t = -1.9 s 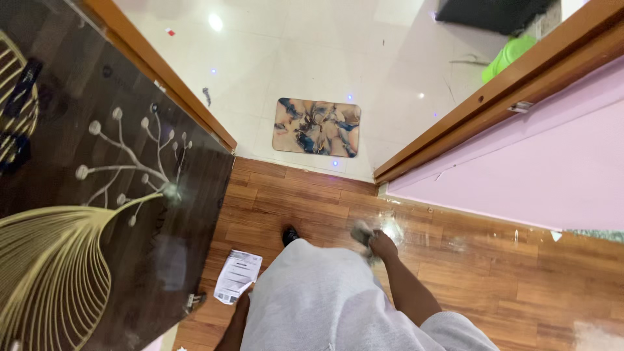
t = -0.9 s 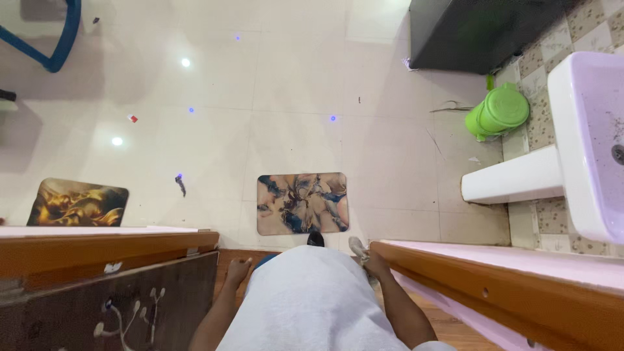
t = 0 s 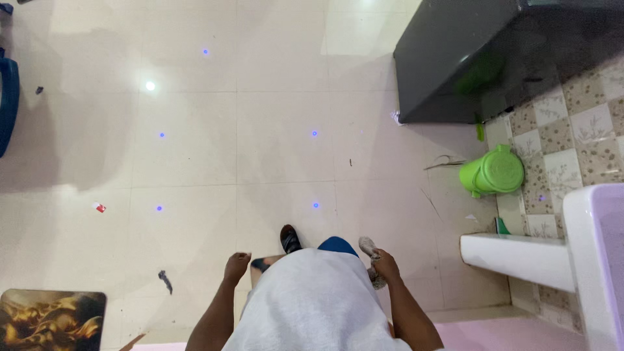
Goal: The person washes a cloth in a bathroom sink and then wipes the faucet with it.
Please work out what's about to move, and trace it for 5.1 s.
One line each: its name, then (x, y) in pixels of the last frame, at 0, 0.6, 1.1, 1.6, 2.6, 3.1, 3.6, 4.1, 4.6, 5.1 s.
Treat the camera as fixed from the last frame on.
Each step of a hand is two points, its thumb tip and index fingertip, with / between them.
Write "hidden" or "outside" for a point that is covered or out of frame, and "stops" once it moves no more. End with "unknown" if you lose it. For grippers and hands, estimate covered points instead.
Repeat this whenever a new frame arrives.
beige woven cloth: (371, 259) (366, 141) (363, 58) (377, 9) outside outside outside outside outside outside
left hand: (255, 249)/(250, 253) (274, 151)/(267, 161) (285, 61)/(281, 68) outside outside outside outside outside outside outside
right hand: (370, 262)/(371, 247) (372, 158)/(371, 163) (365, 62)/(367, 54) (376, 7)/(379, 7) outside outside outside outside outside outside

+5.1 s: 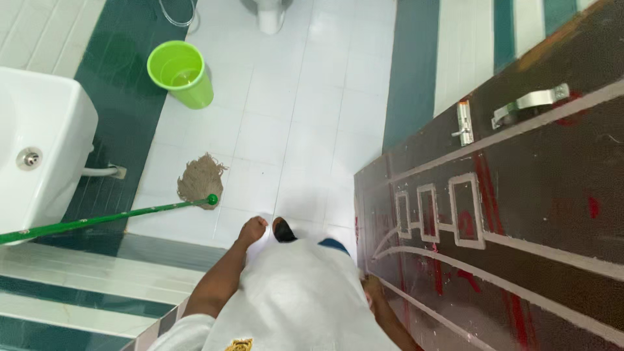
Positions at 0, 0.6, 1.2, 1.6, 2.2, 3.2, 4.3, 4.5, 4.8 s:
beige woven cloth: (364, 283) (329, 163) (252, 102) (85, 101) outside (23, 150) (35, 161) (31, 172) (8, 197)
left hand: (269, 230)/(270, 231) (220, 217)/(226, 215) (215, 160)/(212, 164) (97, 115)/(48, 106) (19, 151)/outside (53, 138)/(45, 135) (58, 150)/(47, 152) (54, 162)/(47, 166) (46, 185)/(31, 193)
right hand: (352, 281)/(359, 271) (320, 163)/(321, 159) (245, 104)/(241, 104) (93, 93)/(67, 93) (20, 128)/outside (45, 125)/(35, 133) (41, 124)/(34, 134) (42, 139)/(27, 148) (34, 173)/(16, 181)

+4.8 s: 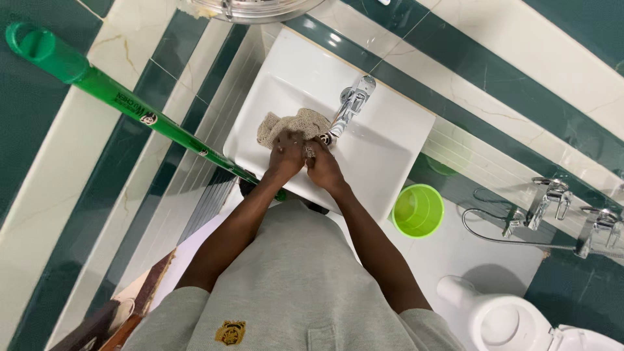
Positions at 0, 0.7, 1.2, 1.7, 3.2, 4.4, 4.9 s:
beige woven cloth: (295, 129) (333, 159) (306, 128) (301, 130) (346, 149) (263, 85) (264, 89)
left hand: (302, 154)/(298, 139) (333, 167)/(335, 155) (297, 149)/(300, 133) (300, 158)/(299, 147) (337, 166)/(343, 159) (269, 108)/(262, 84) (268, 116)/(264, 94)
right hand: (310, 162)/(307, 143) (332, 178)/(338, 160) (307, 164)/(307, 138) (313, 164)/(310, 151) (351, 174)/(348, 161) (270, 108)/(269, 87) (274, 116)/(270, 93)

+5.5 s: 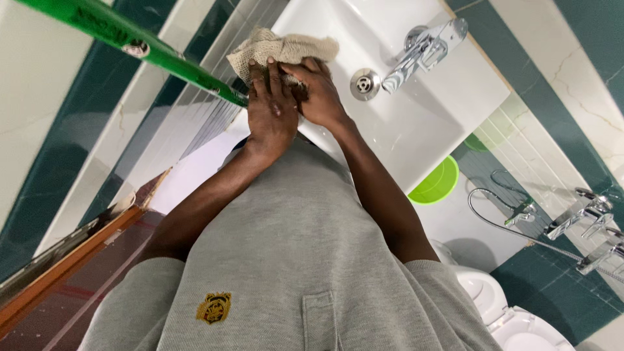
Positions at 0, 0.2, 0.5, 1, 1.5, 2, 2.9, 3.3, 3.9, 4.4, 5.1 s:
beige woven cloth: (281, 54) (282, 62) (302, 87) (389, 152) (429, 162) (422, 178) (506, 113) (499, 74) (480, 58) (476, 76) (475, 80)
left hand: (288, 97)/(281, 75) (290, 112)/(287, 93) (304, 118)/(305, 111) (374, 177)/(383, 168) (414, 180)/(420, 172) (399, 206)/(404, 193) (473, 124)/(484, 114) (463, 93)/(485, 71) (435, 96)/(453, 72) (434, 125)/(449, 104) (435, 122)/(446, 107)
right hand: (292, 91)/(285, 64) (305, 108)/(294, 86) (322, 134)/(318, 118) (389, 189)/(395, 171) (427, 193)/(442, 179) (415, 214)/(435, 199) (485, 134)/(506, 114) (480, 93)/(500, 69) (471, 96)/(490, 68) (463, 112)/(478, 99) (463, 117)/(477, 105)

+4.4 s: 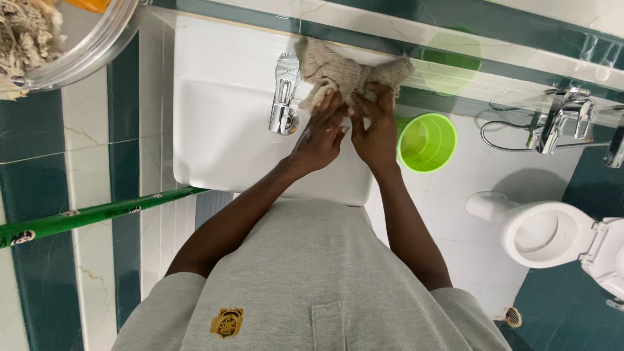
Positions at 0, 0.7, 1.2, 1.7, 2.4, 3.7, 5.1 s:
beige woven cloth: (346, 73) (347, 78) (329, 64) (333, 66) (339, 60) (340, 57) (346, 93)
left hand: (345, 128)/(346, 104) (343, 126)/(344, 109) (333, 115)/(328, 88) (331, 112)/(330, 88) (342, 83)/(336, 77) (348, 90)/(326, 66) (322, 121)/(331, 101)
right hand: (353, 109)/(355, 93) (356, 113)/(358, 98) (339, 93)/(339, 82) (341, 96)/(347, 85) (343, 87)/(347, 76) (346, 90)/(347, 72) (342, 124)/(346, 103)

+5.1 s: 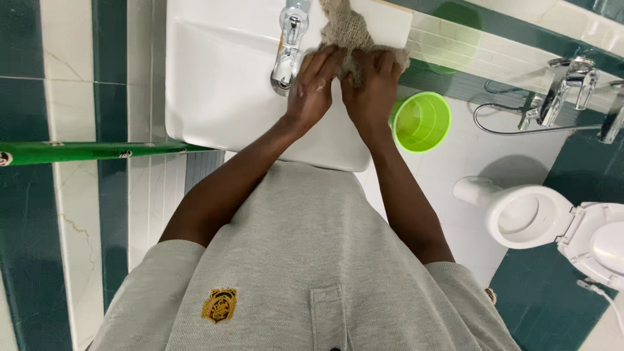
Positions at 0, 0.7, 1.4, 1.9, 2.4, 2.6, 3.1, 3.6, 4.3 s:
beige woven cloth: (356, 41) (195, 20) outside outside outside outside outside outside outside
left hand: (327, 74)/(340, 49) (197, 75)/(190, 42) (207, 5)/outside outside outside outside (236, 3)/outside outside (243, 2)/outside
right hand: (349, 78)/(355, 53) (224, 78)/(218, 39) (206, 48)/outside (197, 33)/outside (201, 40)/outside (225, 57)/(215, 4) (223, 55)/(216, 8) (198, 44)/outside (222, 39)/outside

